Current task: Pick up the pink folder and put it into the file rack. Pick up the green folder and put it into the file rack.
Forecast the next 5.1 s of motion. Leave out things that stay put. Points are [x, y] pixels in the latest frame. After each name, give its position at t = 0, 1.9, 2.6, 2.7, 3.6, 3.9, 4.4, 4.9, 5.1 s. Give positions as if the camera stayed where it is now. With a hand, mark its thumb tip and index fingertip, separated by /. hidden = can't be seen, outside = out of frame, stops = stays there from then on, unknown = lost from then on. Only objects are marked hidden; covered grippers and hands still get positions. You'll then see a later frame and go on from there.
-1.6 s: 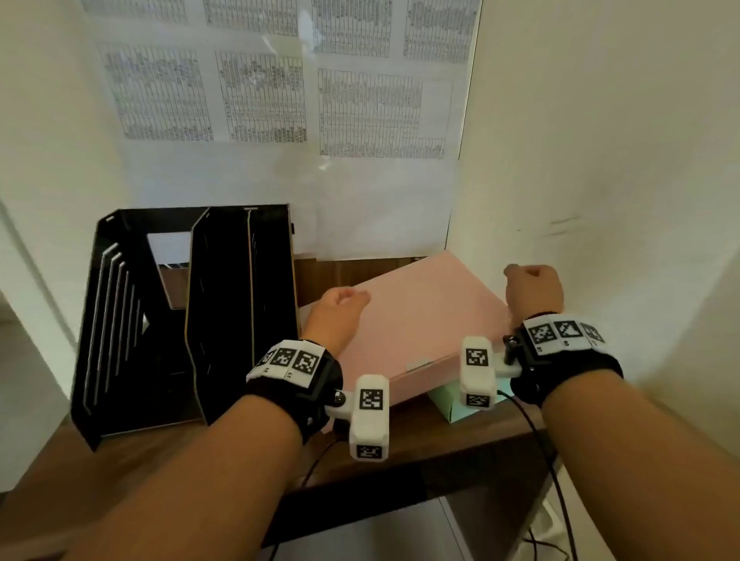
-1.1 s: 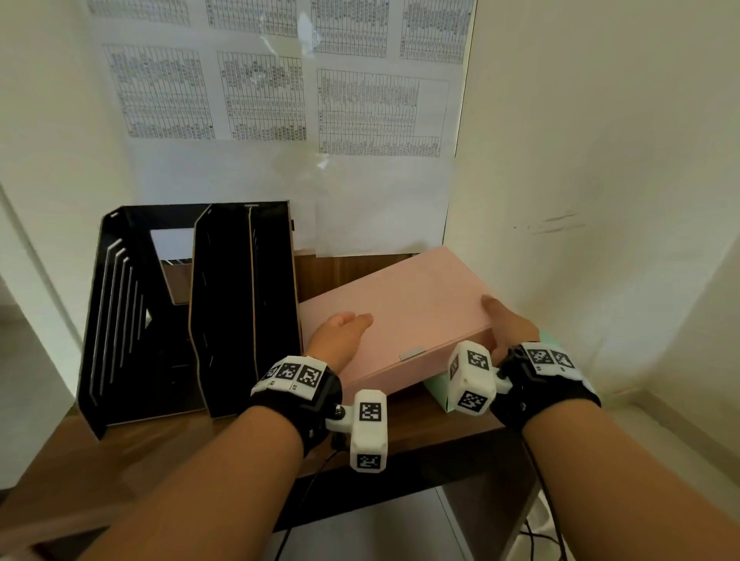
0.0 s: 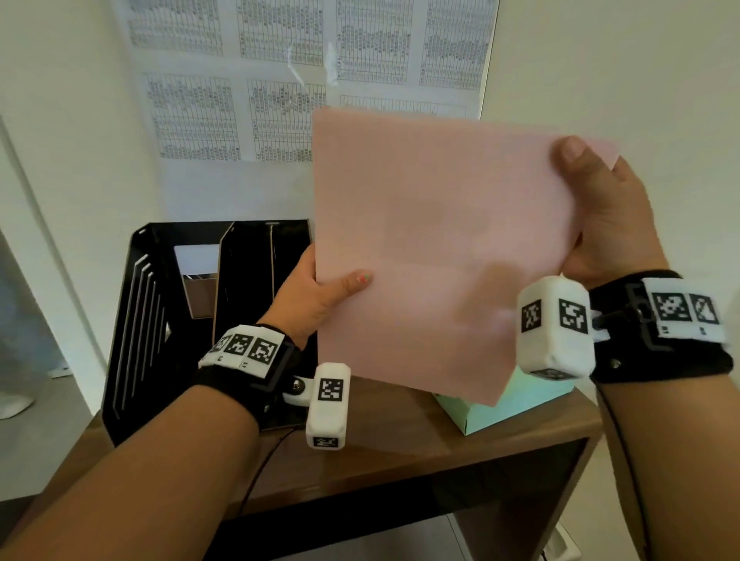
pink folder: [445, 249] [72, 176] [136, 315] [136, 314] [155, 291] stops
left hand: [369, 272]/[346, 243] [94, 217]/[42, 144] [156, 353]/[129, 305] [157, 355]/[129, 308] [164, 327]/[129, 307] [146, 298]/[64, 279] [228, 219]/[181, 174] [430, 263]/[396, 247] [451, 310]/[412, 304]
right hand: [549, 150]/[547, 145] [65, 280]/[127, 145] [124, 384]/[161, 293] [127, 383]/[158, 296] [157, 362]/[160, 296] [157, 353]/[168, 284] [297, 241]/[319, 216] [494, 264]/[495, 268] [529, 289]/[525, 306]

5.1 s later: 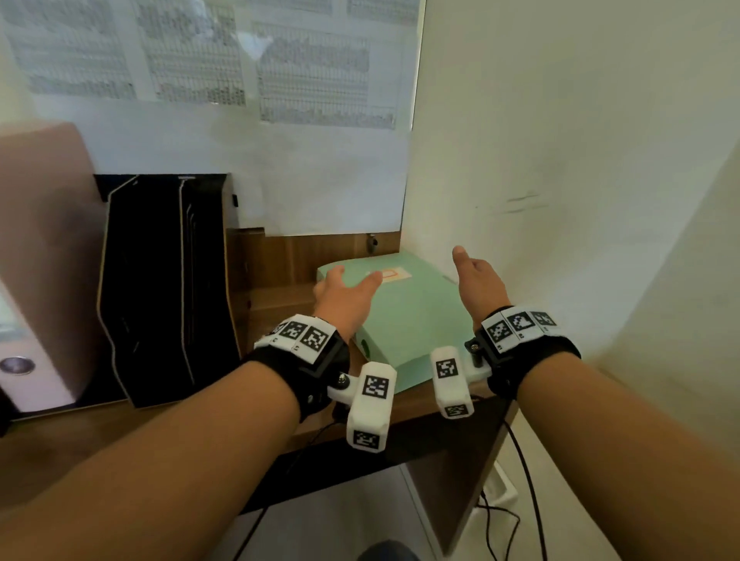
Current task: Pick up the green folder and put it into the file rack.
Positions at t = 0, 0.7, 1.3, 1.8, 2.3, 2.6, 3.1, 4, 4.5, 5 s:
green folder: [407, 312] [413, 321] [411, 323] [398, 287] [340, 193] [218, 138] outside [36, 214] [102, 269] [121, 273]
left hand: [377, 268]/[341, 264] [364, 333]/[352, 340] [368, 311]/[355, 325] [350, 298]/[318, 273] [277, 260]/[276, 248] [122, 220]/[156, 173] outside [100, 290]/[45, 210] [140, 316]/[105, 251] [129, 308]/[105, 259]
right hand: [457, 245]/[458, 263] [479, 307]/[490, 338] [472, 316]/[485, 333] [453, 303]/[478, 322] [407, 248]/[436, 260] [324, 211]/[347, 219] [108, 106]/[147, 94] [7, 261]/[103, 200] [98, 294]/[142, 244] [128, 308]/[160, 248]

